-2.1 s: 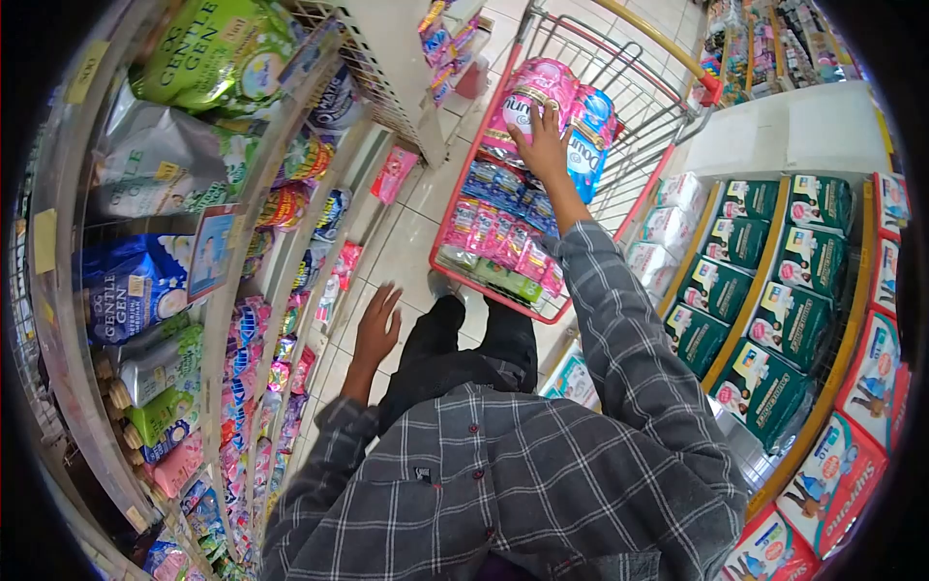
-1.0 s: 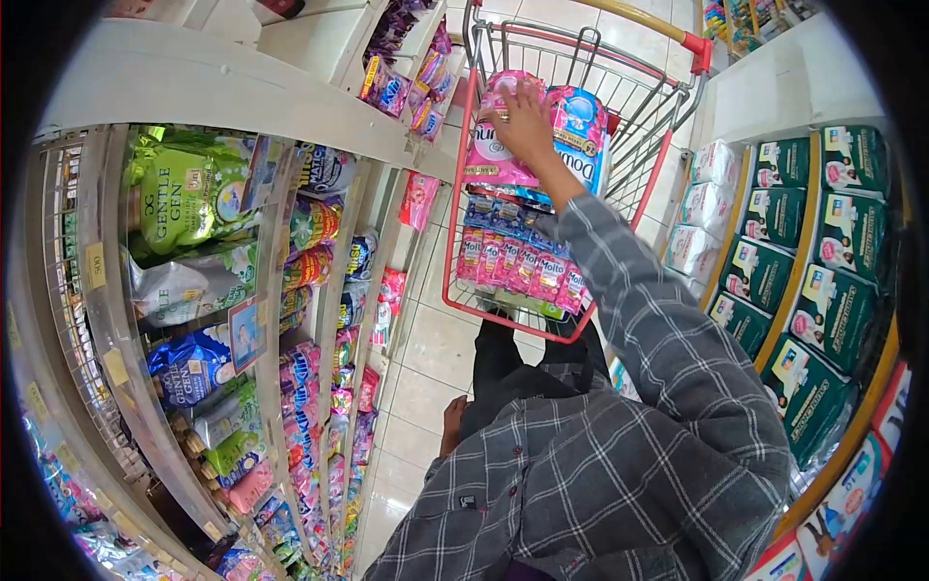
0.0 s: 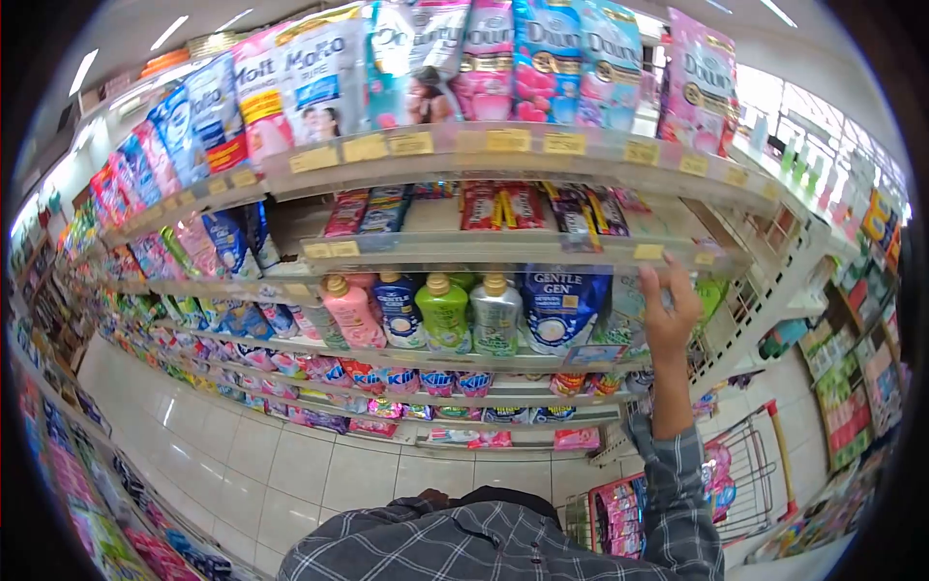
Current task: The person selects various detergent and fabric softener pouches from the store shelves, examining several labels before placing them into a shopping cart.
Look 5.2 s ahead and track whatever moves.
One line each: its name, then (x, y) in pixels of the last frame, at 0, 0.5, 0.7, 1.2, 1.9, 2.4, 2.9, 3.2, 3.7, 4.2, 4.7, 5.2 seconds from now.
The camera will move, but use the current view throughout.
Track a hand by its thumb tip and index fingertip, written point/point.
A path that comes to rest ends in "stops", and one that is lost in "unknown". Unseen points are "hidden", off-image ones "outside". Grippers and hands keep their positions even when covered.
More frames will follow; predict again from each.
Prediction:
teal and white Downy pouch: (414, 65) (398, 66) (404, 66) (418, 51) (563, 51) (556, 350) (622, 422) (651, 444) (673, 513) (729, 507) (718, 498) (721, 499)
left hand: (449, 505)/(446, 503) (436, 513)/(431, 511) (433, 522)/(428, 520) (418, 515)/(420, 519) (401, 394)/(400, 377) (560, 395)/(543, 358) (608, 446)/(606, 416) (629, 464)/(628, 442) (638, 514)/(652, 500) (716, 482)/(717, 498) (730, 478)/(728, 457) (728, 492)/(739, 471)
right hand: (645, 270)/(650, 283) (434, 53)/(463, 50) (434, 53)/(448, 57) (446, 27)/(466, 27) (616, 32)/(619, 29) (597, 342)/(608, 347) (659, 418)/(655, 428) (682, 451)/(688, 460) (698, 510)/(699, 514) (737, 518)/(733, 521) (705, 505)/(699, 506) (697, 504)/(685, 510)

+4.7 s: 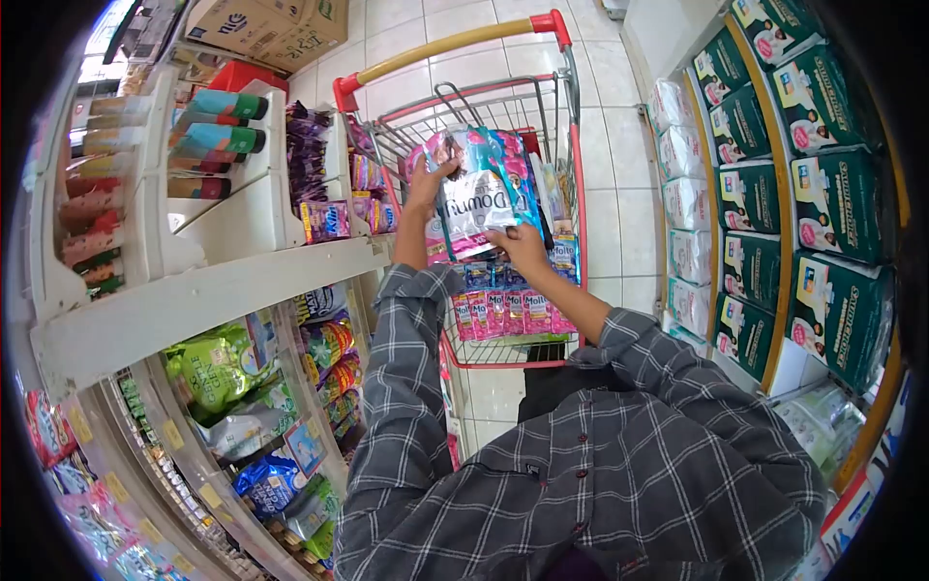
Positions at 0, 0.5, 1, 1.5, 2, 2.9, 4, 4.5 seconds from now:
red shopping cart: (486, 211) (486, 211) (486, 211) (486, 211) (486, 211) (479, 283) (514, 381) (533, 427)
teal and white Downy pouch: (485, 196) (487, 192) (472, 185) (476, 190) (471, 199) (499, 495) stops
left hand: (456, 164)/(425, 151) (480, 166)/(447, 142) (438, 184)/(427, 164) (435, 187)/(429, 167) (465, 217)/(438, 195) (497, 376)/(487, 364) (504, 453)/(498, 438) (499, 487)/(495, 474)
right hand: (488, 234)/(491, 237) (485, 242)/(494, 251) (457, 197)/(456, 173) (453, 184)/(451, 156) (555, 146)/(583, 113) (544, 390)/(532, 362) (560, 468)/(553, 455) (577, 478)/(600, 464)

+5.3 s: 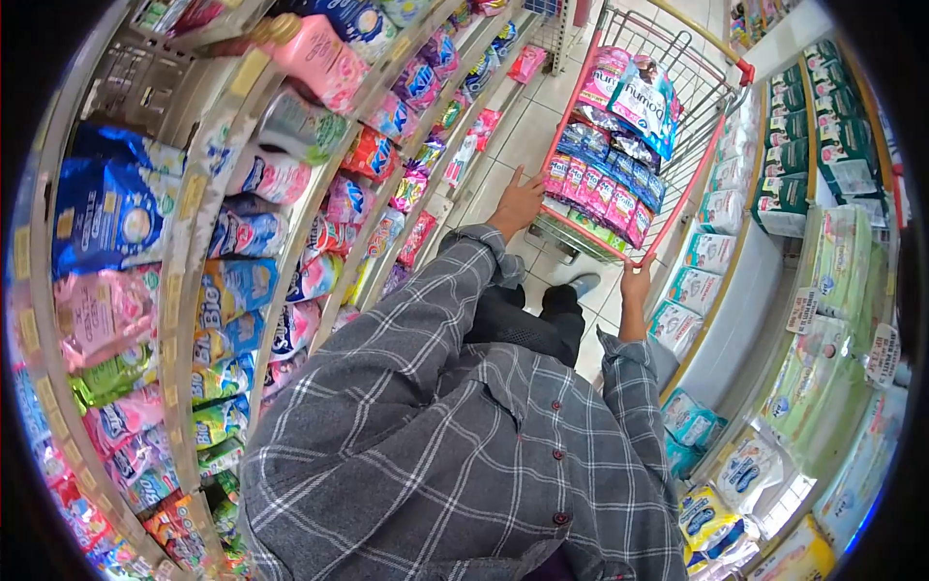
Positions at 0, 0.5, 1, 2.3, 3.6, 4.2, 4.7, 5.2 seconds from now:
red shopping cart: (631, 145) (597, 177) (584, 204) (545, 201) (556, 219) (562, 193) (583, 205) (575, 188)
left hand: (539, 211)/(536, 199) (500, 255)/(498, 242) (490, 311)/(482, 273) (455, 304)/(465, 276) (449, 299)/(452, 284) (455, 291)/(448, 277) (461, 300)/(452, 284) (459, 290)/(450, 274)
right hand: (626, 257)/(658, 251) (595, 298)/(622, 285) (565, 338)/(603, 313) (532, 348)/(564, 322) (551, 337)/(562, 331) (622, 254)/(640, 241) (623, 251)/(642, 222) (616, 229)/(636, 202)

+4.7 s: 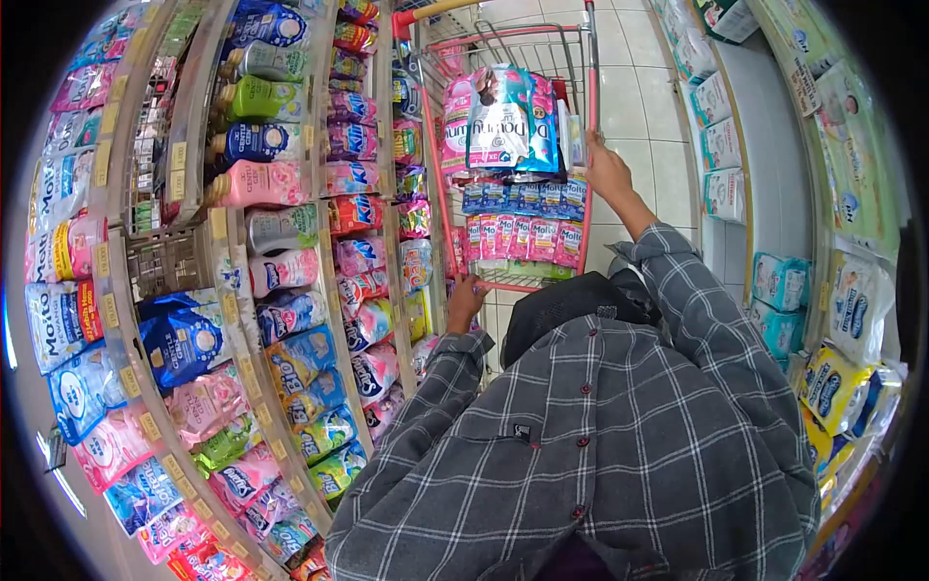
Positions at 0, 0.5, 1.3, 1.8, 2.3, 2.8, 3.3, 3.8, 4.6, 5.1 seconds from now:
red shopping cart: (511, 153) (496, 143) (497, 142) (492, 142) (491, 146) (480, 141) stops
left hand: (489, 288)/(477, 279) (484, 281)/(472, 271) (476, 268)/(464, 261) (500, 273)/(485, 261) (523, 269)/(491, 265) (353, 397)/(355, 388) unknown
right hand: (592, 166)/(592, 127) (572, 150)/(574, 114) (562, 131)/(557, 94) (557, 137)/(556, 94) (554, 147)/(557, 122) (511, 148)/(502, 139) unknown

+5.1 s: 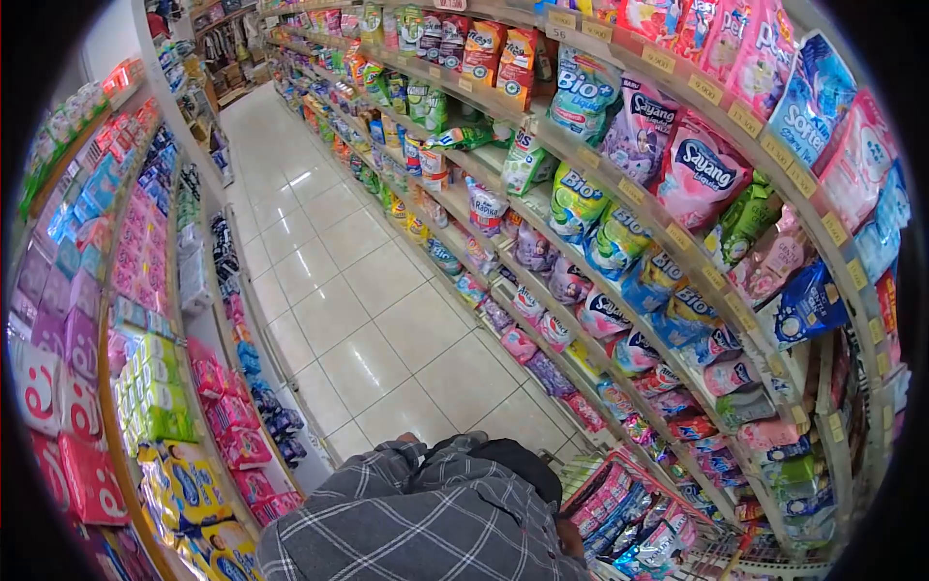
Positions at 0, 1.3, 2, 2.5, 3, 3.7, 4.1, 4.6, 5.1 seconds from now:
red shopping cart: (646, 530) (646, 530) (646, 530) (646, 530) (646, 530) (646, 530) (646, 530) (646, 530) (629, 539)
left hand: (428, 448)/(417, 449) (446, 377)/(434, 377) (482, 369)/(467, 372) (579, 346)/(579, 348) (644, 369)/(663, 364) (666, 392)/(685, 367) (546, 375)/(538, 386) (513, 361)/(488, 372) (436, 397)/(434, 400)
right hand: (548, 525)/(551, 523) (562, 488)/(572, 492) (555, 491)/(574, 503) (612, 439)/(612, 440) (701, 352)/(708, 329) (669, 396)/(670, 379) (573, 473)/(579, 474) (573, 465)/(565, 484) (562, 508)/(557, 513)

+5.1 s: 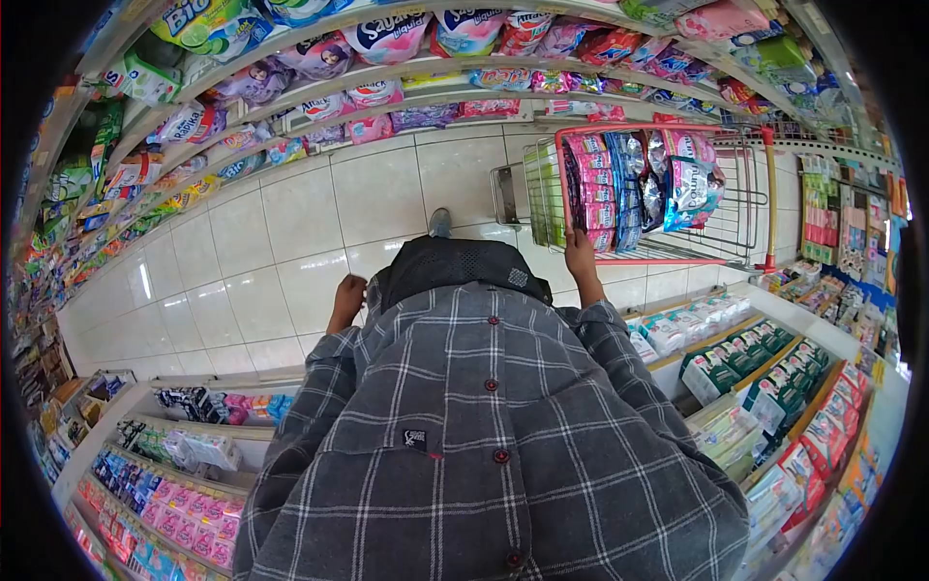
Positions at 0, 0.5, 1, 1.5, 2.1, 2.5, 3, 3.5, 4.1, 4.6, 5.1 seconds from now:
red shopping cart: (656, 196) (656, 193) (660, 197) (663, 203) (680, 189) (692, 180) (686, 169) (690, 180) (685, 178) (688, 179) (702, 199)
dark purple sachet pack: hidden hidden hidden hidden hidden hidden (547, 81) (547, 81) (547, 81) (573, 85) (603, 138)
left hand: (361, 280)/(364, 282) (351, 297)/(348, 305) (349, 312)/(352, 314) (363, 294)/(364, 287) (437, 139)/(432, 144) (593, 151)/(596, 138) (514, 108)/(512, 102) (523, 71)/(518, 65) (546, 70)/(537, 65) (569, 83)/(565, 82) (606, 114)/(596, 115)
right hand: (569, 230)/(569, 234) (569, 233)/(572, 240) (575, 233)/(578, 241) (591, 252)/(591, 259) (604, 226)/(605, 231) (631, 214)/(630, 221) (631, 202)/(637, 212) (639, 211)/(646, 220) (641, 210)/(649, 219) (643, 209)/(650, 219) (644, 220)/(649, 222)

